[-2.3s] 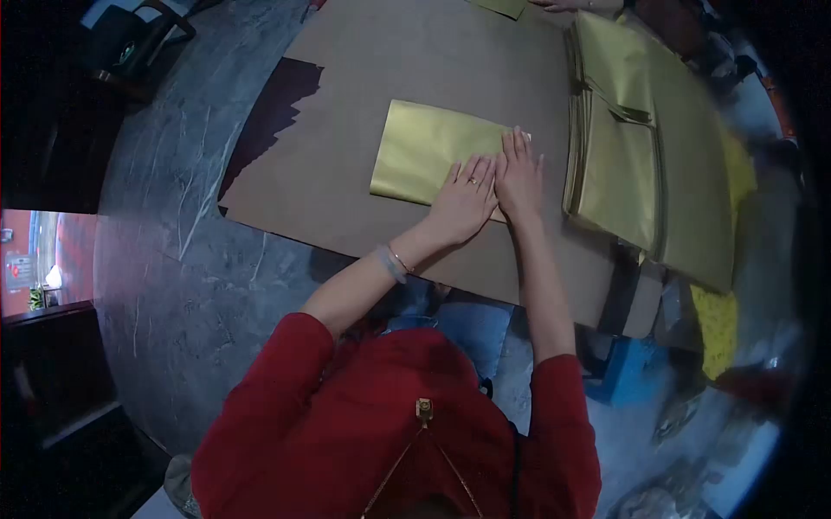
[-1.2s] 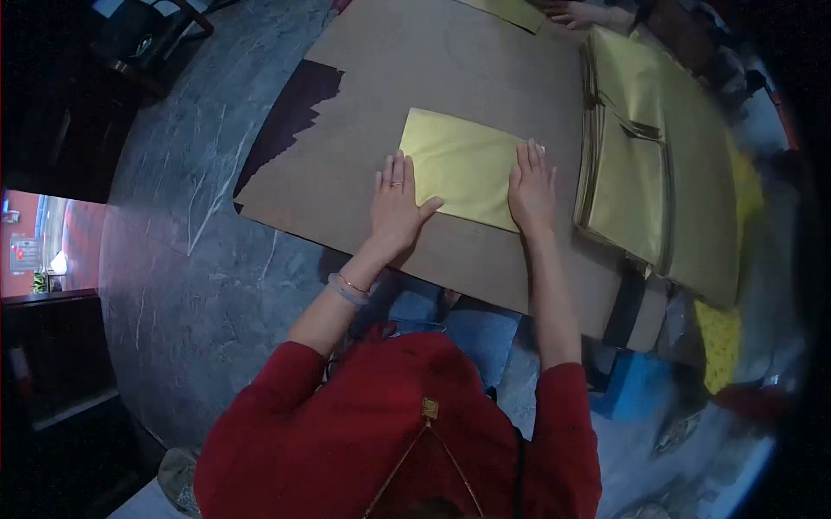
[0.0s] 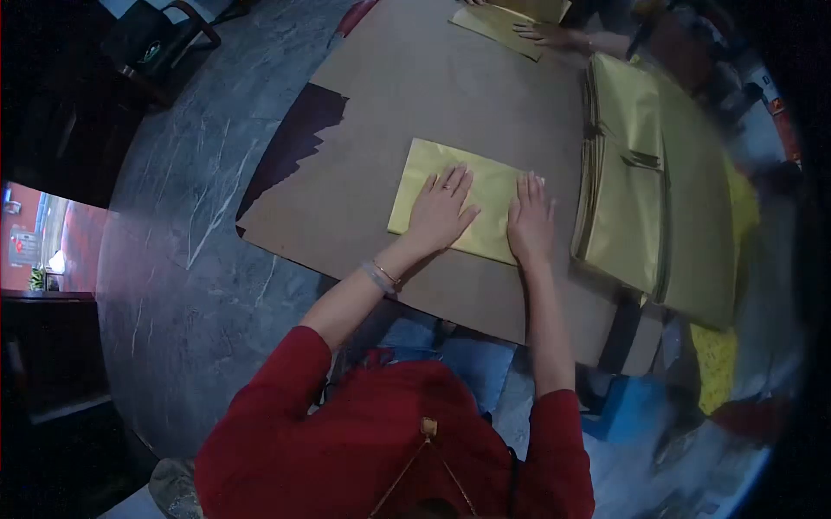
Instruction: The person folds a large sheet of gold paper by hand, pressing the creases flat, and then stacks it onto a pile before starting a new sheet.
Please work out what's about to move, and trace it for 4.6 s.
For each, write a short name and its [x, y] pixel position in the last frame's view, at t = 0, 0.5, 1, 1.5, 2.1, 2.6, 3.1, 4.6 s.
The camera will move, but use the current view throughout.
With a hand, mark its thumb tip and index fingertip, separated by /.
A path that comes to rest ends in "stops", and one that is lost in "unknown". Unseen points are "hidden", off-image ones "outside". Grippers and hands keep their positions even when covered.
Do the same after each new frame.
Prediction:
small folded gold paper: [464, 200] [474, 203] [476, 202] [479, 205] [473, 204] [477, 207] [473, 206] [624, 216]
left hand: [477, 210]/[468, 173] [447, 181]/[435, 152] [446, 178]/[432, 146] [446, 177]/[430, 146] [512, 242]/[515, 212] [440, 233]/[426, 188] [397, 216]/[380, 178] [589, 191]/[591, 177]
right hand: [516, 199]/[524, 177] [467, 189]/[475, 161] [512, 187]/[526, 165] [512, 222]/[526, 198] [524, 222]/[533, 198] [526, 225]/[536, 199] [526, 225]/[536, 199] [652, 253]/[654, 241]

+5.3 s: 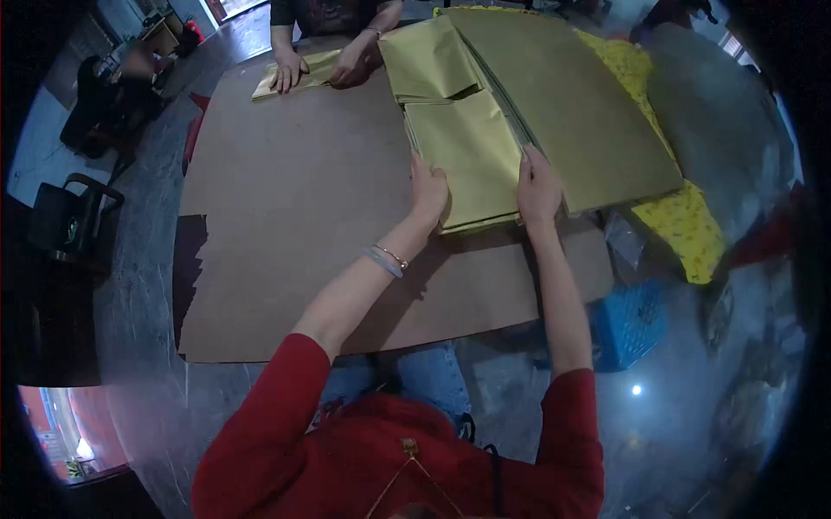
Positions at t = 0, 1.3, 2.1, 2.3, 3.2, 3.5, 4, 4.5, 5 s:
left hand: [439, 167]/[418, 147] [555, 195]/[574, 170] [558, 182]/[569, 178] [563, 178]/[569, 177] [572, 177]/[570, 169] [572, 172]/[570, 166] [573, 170]/[569, 165] [569, 172]/[568, 166] [580, 172]/[580, 164]
right hand: [524, 162]/[527, 150] [580, 218]/[584, 193] [588, 207]/[587, 198] [588, 205]/[588, 195] [590, 197]/[590, 191] [592, 193]/[594, 183] [588, 195]/[588, 189] [593, 187]/[591, 189] [599, 172]/[605, 165]

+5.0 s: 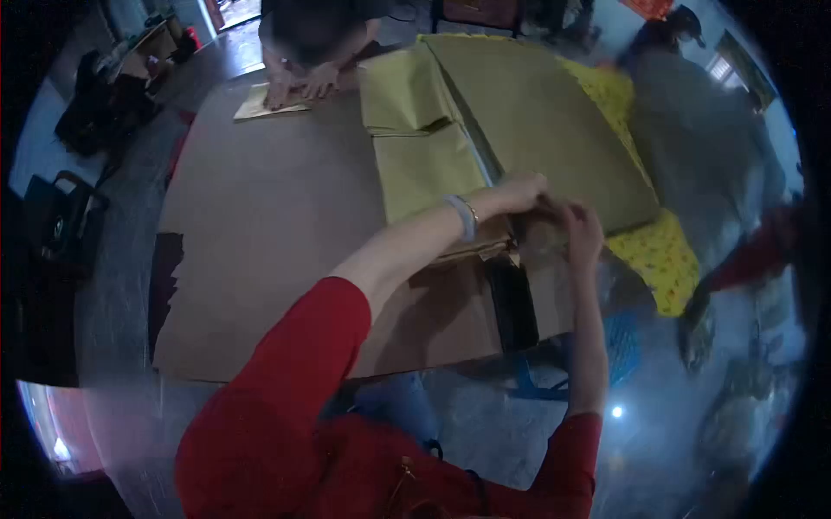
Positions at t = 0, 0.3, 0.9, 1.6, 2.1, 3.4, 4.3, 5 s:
large gold paper sheet: [551, 127] [544, 97] [677, 97] [432, 15] [183, 209] [225, 290] [227, 326] [210, 323]
left hand: [546, 208]/[547, 198] [587, 152]/[592, 149] outside [87, 46]/[105, 33] [32, 177]/[41, 178] [152, 323]/[138, 312] [180, 405]/[176, 392] [119, 361]/[133, 358]
right hand: [565, 208]/[572, 200] [593, 207]/[635, 195] [677, 203]/[711, 211] unknown

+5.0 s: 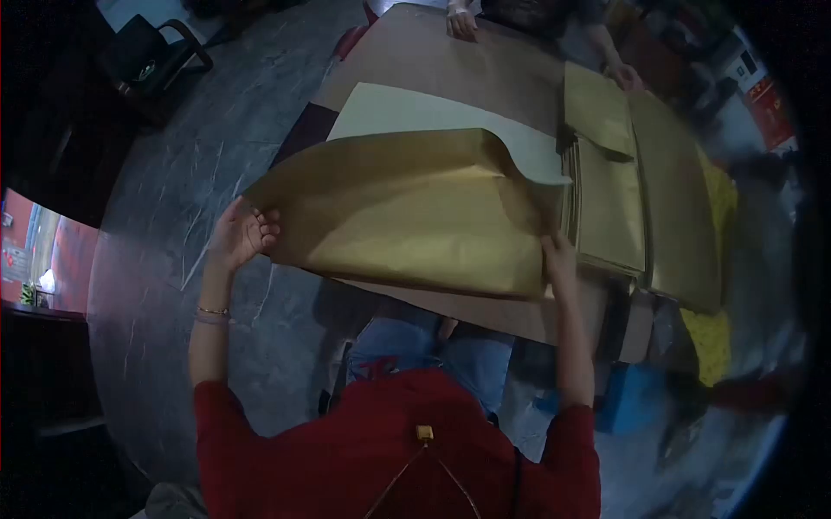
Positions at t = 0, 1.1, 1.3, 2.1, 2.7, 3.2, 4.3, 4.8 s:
large gold paper sheet: [409, 208] [418, 198] [421, 195] [427, 186] stops
left hand: [245, 198]/[270, 202] [286, 218]/[283, 225] [286, 197]/[288, 202] [292, 174]/[293, 184] [292, 173]/[293, 183] [297, 171]/[296, 182] [520, 161]/[525, 141] [524, 160]/[526, 143]
right hand: [547, 236]/[546, 235] [525, 241]/[531, 246] [531, 224]/[534, 235] [533, 196]/[537, 203] stops

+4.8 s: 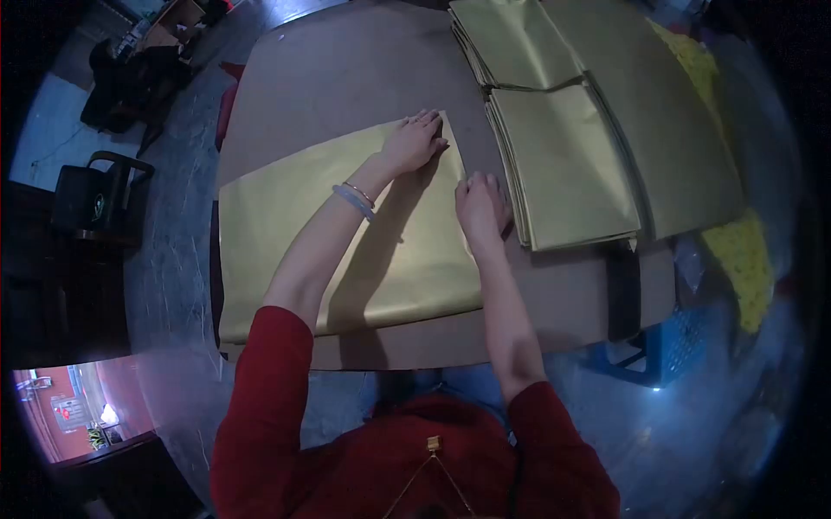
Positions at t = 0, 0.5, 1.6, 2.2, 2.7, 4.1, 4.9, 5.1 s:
left hand: [441, 141]/[436, 118] [444, 144]/[441, 115] [440, 143]/[437, 127] [433, 151]/[435, 121] [445, 158]/[440, 115] [448, 177]/[438, 112] [455, 167]/[440, 123] [441, 165]/[419, 124]
right hand: [463, 185]/[474, 185] [464, 185]/[474, 185] [480, 238]/[488, 251] [490, 284]/[499, 297] [492, 284]/[503, 297] [474, 278]/[480, 268] [446, 124]/[444, 109] [452, 129]/[448, 115]

